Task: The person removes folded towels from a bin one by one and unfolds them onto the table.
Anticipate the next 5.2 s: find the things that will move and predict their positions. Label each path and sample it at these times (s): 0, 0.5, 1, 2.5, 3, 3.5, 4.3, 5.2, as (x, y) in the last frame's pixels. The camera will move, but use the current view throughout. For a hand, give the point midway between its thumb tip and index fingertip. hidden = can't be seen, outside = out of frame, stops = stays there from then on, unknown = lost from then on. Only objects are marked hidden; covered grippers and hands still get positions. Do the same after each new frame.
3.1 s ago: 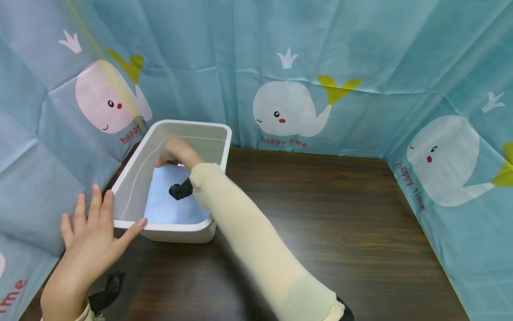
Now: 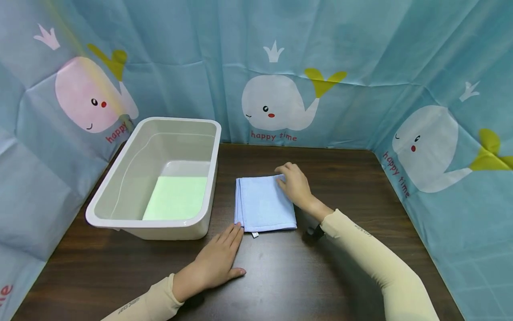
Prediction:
light blue towel: (265, 203) (265, 203) (265, 196) (266, 203) (278, 202) (287, 203) (285, 206) (284, 208)
right hand: (268, 180) (237, 226) (237, 221) (273, 197) (314, 191) (341, 212) (339, 224) (302, 206)

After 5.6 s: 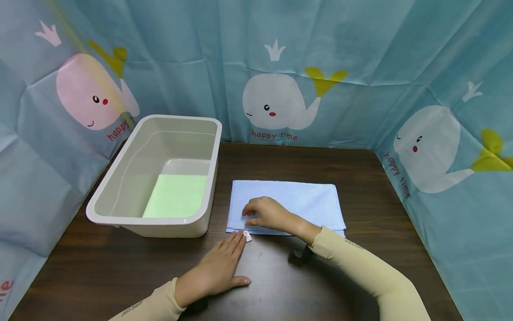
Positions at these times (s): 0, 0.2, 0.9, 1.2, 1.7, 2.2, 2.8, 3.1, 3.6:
light blue towel: (286, 205) (286, 205) (286, 202) (279, 209) (282, 204) (281, 202) (280, 205) (278, 198) (286, 192)
right hand: (240, 222) (232, 227) (234, 215) (238, 193) (241, 164) (237, 163) (229, 171) (234, 152) (237, 154)

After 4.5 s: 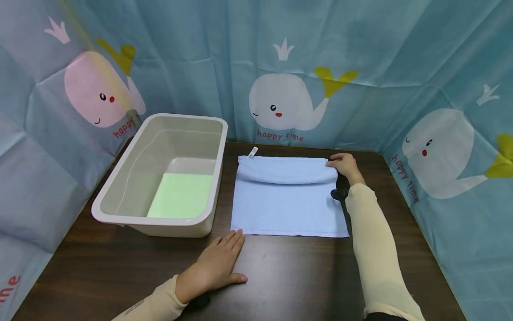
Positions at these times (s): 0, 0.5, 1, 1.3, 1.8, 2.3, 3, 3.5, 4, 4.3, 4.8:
right hand: (325, 160) (326, 158) (327, 160) (327, 161) (328, 162) (328, 162) (323, 160) (321, 160) (321, 162) (321, 163) (310, 151)

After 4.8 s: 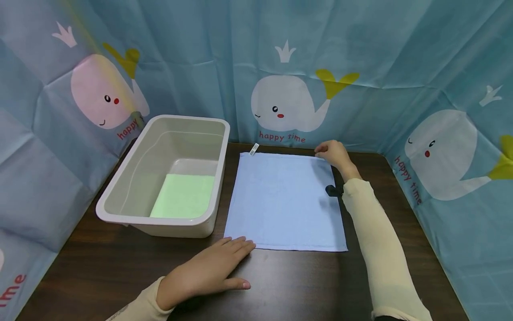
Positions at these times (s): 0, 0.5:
left hand: (247, 267) (189, 222)
right hand: (311, 152) (234, 126)

